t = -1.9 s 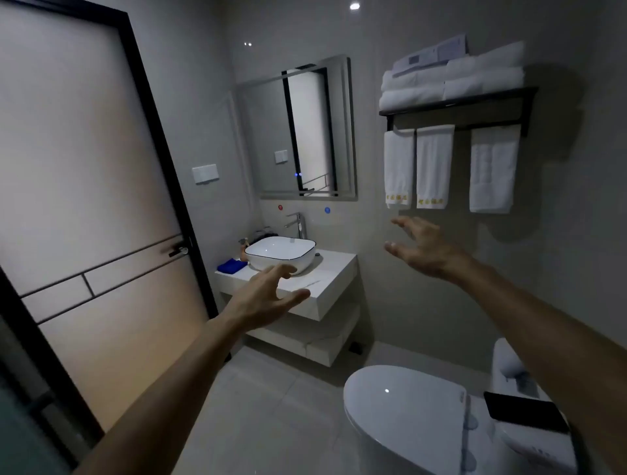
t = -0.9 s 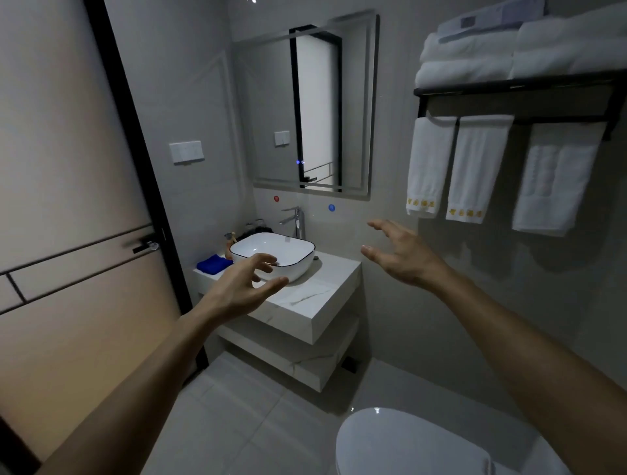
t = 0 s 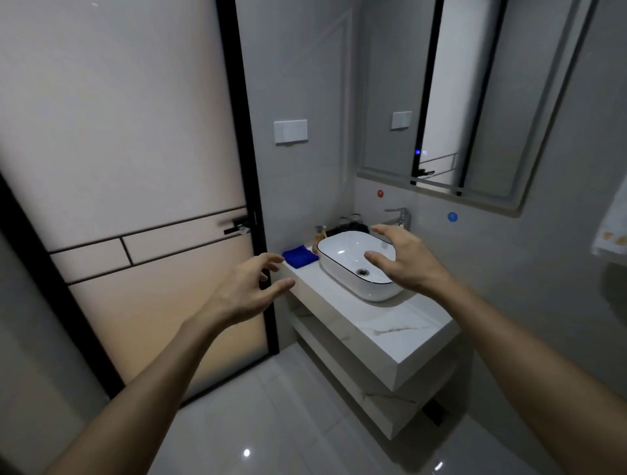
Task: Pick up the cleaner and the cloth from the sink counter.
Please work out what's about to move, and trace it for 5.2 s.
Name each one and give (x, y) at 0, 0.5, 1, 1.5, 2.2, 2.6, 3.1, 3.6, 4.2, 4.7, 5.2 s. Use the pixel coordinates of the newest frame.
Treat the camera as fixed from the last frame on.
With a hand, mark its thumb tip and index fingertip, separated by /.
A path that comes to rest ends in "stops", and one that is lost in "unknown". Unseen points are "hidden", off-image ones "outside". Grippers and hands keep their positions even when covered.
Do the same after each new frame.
blue cloth: (300, 257) (300, 257) (300, 257) (300, 257) (300, 257) (300, 257) (300, 257) (297, 253) (289, 226) (292, 212) (304, 204)
left hand: (292, 277)/(283, 254) (267, 234)/(262, 220) (274, 214)/(270, 206) (276, 211)/(273, 206) (282, 220)/(283, 218) (285, 238)/(284, 241) (289, 250)/(289, 252) (288, 248)/(288, 250) (283, 223)/(293, 230) (285, 206)/(293, 213) (304, 197)/(306, 199)
right hand: (367, 250)/(373, 224) (324, 222)/(330, 206) (312, 205)/(317, 195) (304, 204)/(307, 197) (302, 219)/(304, 217) (302, 241)/(306, 240) (305, 251)/(309, 251) (299, 247)/(304, 247) (286, 223)/(289, 220) (292, 206)/(295, 206) (307, 197)/(302, 205)

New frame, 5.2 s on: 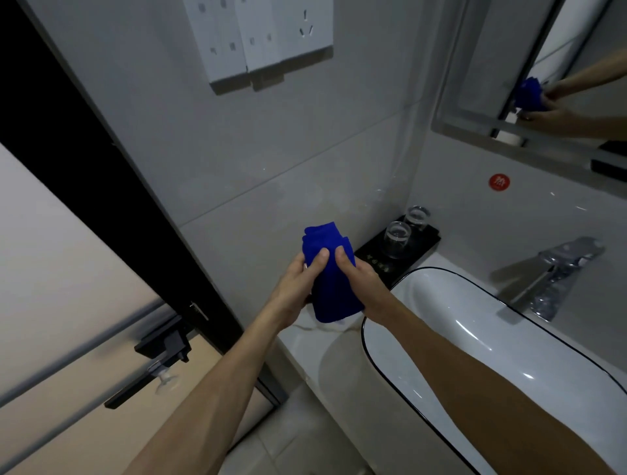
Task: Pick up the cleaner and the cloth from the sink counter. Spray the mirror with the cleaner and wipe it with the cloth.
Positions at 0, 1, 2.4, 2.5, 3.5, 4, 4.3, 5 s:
blue cloth: (331, 274) (397, 241) outside outside hidden hidden hidden hidden
orange spray bottle: (353, 287) (355, 287) outside outside hidden hidden hidden hidden
left hand: (328, 250)/(331, 245) (354, 286)/(343, 272) outside outside unknown
right hand: (336, 248)/(321, 259) (411, 223)/(398, 227) outside unknown

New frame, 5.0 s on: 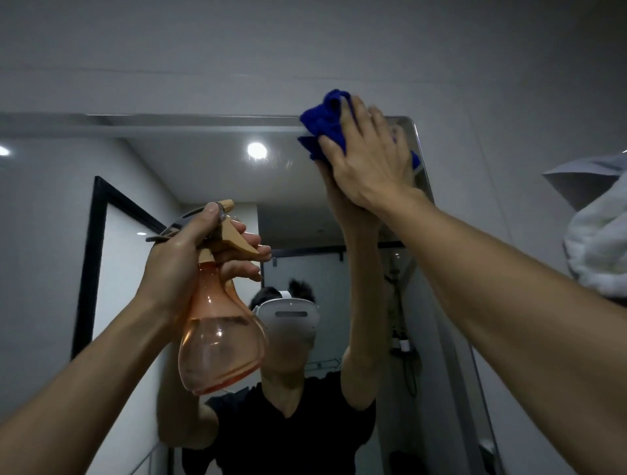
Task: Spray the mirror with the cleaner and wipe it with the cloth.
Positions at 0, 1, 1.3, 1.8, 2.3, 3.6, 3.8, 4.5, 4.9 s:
blue cloth: (338, 127) (325, 212) (400, 180) (292, 223) (319, 208) (217, 234) (251, 136) (258, 167) (153, 188)
orange spray bottle: (218, 309) (224, 305) (221, 307) (204, 308) outside (17, 327) (15, 325) (15, 333) (19, 330)
left hand: (219, 205)/(248, 228) (226, 205)/(251, 227) (221, 206)/(247, 229) (199, 201)/(231, 224) (55, 232)/(88, 267) (27, 208)/(80, 235) (34, 210)/(81, 238) (19, 219)/(74, 243) (23, 217)/(76, 241)
right hand: (326, 138)/(345, 101) (326, 237)/(325, 191) (403, 193)/(416, 161) (293, 247)/(296, 202) (311, 219)/(332, 183) (219, 255)/(222, 207) (240, 139)/(260, 104) (249, 177)/(266, 141) (147, 211)/(156, 163)

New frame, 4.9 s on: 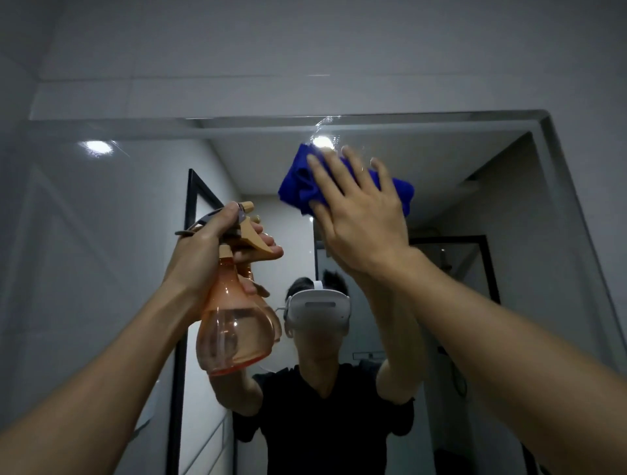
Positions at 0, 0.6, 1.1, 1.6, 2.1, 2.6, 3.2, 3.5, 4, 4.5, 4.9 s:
blue cloth: (318, 183) (390, 131) (320, 240) (298, 210) (288, 187) (163, 197) (221, 126) (200, 233) (193, 152) (282, 148) (177, 201)
orange spray bottle: (232, 299) (234, 304) (215, 299) (54, 332) (63, 329) (67, 330) (67, 331) (63, 331) (67, 331) (68, 328) (76, 331)
left hand: (237, 207)/(261, 228) (236, 209)/(259, 232) (214, 195)/(242, 224) (93, 213)/(119, 246) (79, 227)/(119, 253) (77, 227)/(122, 253) (80, 227)/(126, 255) (81, 226)/(128, 253) (83, 226)/(126, 255) stops
right hand: (315, 203)/(319, 160) (382, 136)/(398, 103) (320, 263)/(326, 217) (291, 225)/(309, 184) (279, 198)/(298, 162) (159, 218)/(164, 174) (212, 135)/(225, 99) (205, 259)/(203, 212) (185, 164)/(195, 125) (274, 160)/(291, 122) (170, 223)/(176, 178)

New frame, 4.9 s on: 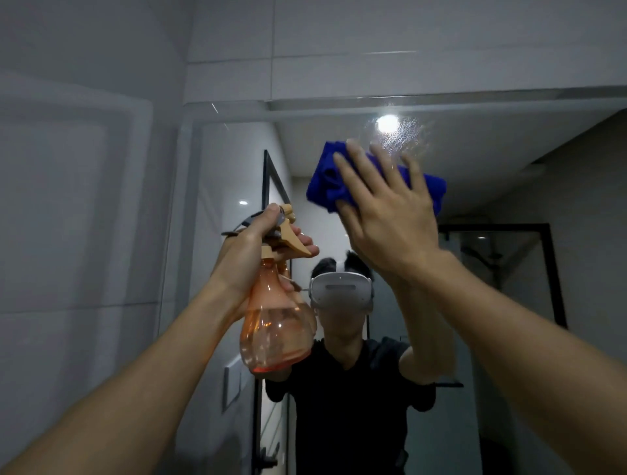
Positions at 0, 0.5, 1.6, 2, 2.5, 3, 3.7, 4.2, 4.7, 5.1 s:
blue cloth: (348, 180) (360, 219) (207, 212) (272, 116) (215, 228) (207, 129) (246, 115) (256, 232) (500, 238) outside
orange spray bottle: (274, 299) (153, 329) (102, 377) (98, 368) (84, 384) (90, 380) (82, 370) (170, 423) (502, 473) outside
left hand: (279, 204)/(301, 231) (148, 219)/(177, 248) (74, 234)/(141, 256) (70, 223)/(136, 247) (66, 235)/(135, 258) (72, 234)/(138, 257) (61, 221)/(130, 245) (151, 251)/(217, 275) (467, 295)/(496, 320) outside
right hand: (342, 201)/(345, 157) (355, 240)/(357, 194) (200, 243)/(191, 195) (263, 129)/(274, 94) (215, 263)/(198, 219) (195, 148)/(197, 108) (233, 126)/(244, 90) (260, 264)/(239, 220) (496, 268)/(489, 218) outside

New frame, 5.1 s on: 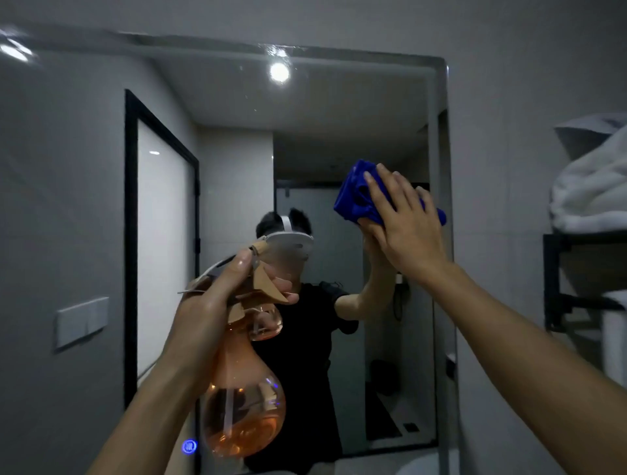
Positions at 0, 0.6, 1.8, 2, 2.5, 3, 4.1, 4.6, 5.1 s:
blue cloth: (370, 196) (431, 272) (414, 234) (350, 336) (410, 232) (427, 297) (352, 290) (288, 261) (290, 334)
orange spray bottle: (241, 364) (323, 449) (280, 443) (282, 440) (272, 444) (278, 448) outside outside (51, 474)
left hand: (252, 255)/(281, 275) (335, 336)/(349, 359) (281, 335)/(307, 347) (278, 335)/(308, 351) (276, 341)/(301, 353) (280, 346)/(302, 358) (138, 367)/(169, 389) (69, 358)/(112, 373) (74, 356)/(111, 370)
right hand: (363, 217)/(372, 177) (423, 294)/(447, 253) (404, 247)/(430, 216) (355, 349)/(345, 316) (401, 245)/(427, 215) (429, 315)/(448, 281) (351, 306)/(369, 268) (279, 276)/(303, 238) (291, 351)/(291, 312)

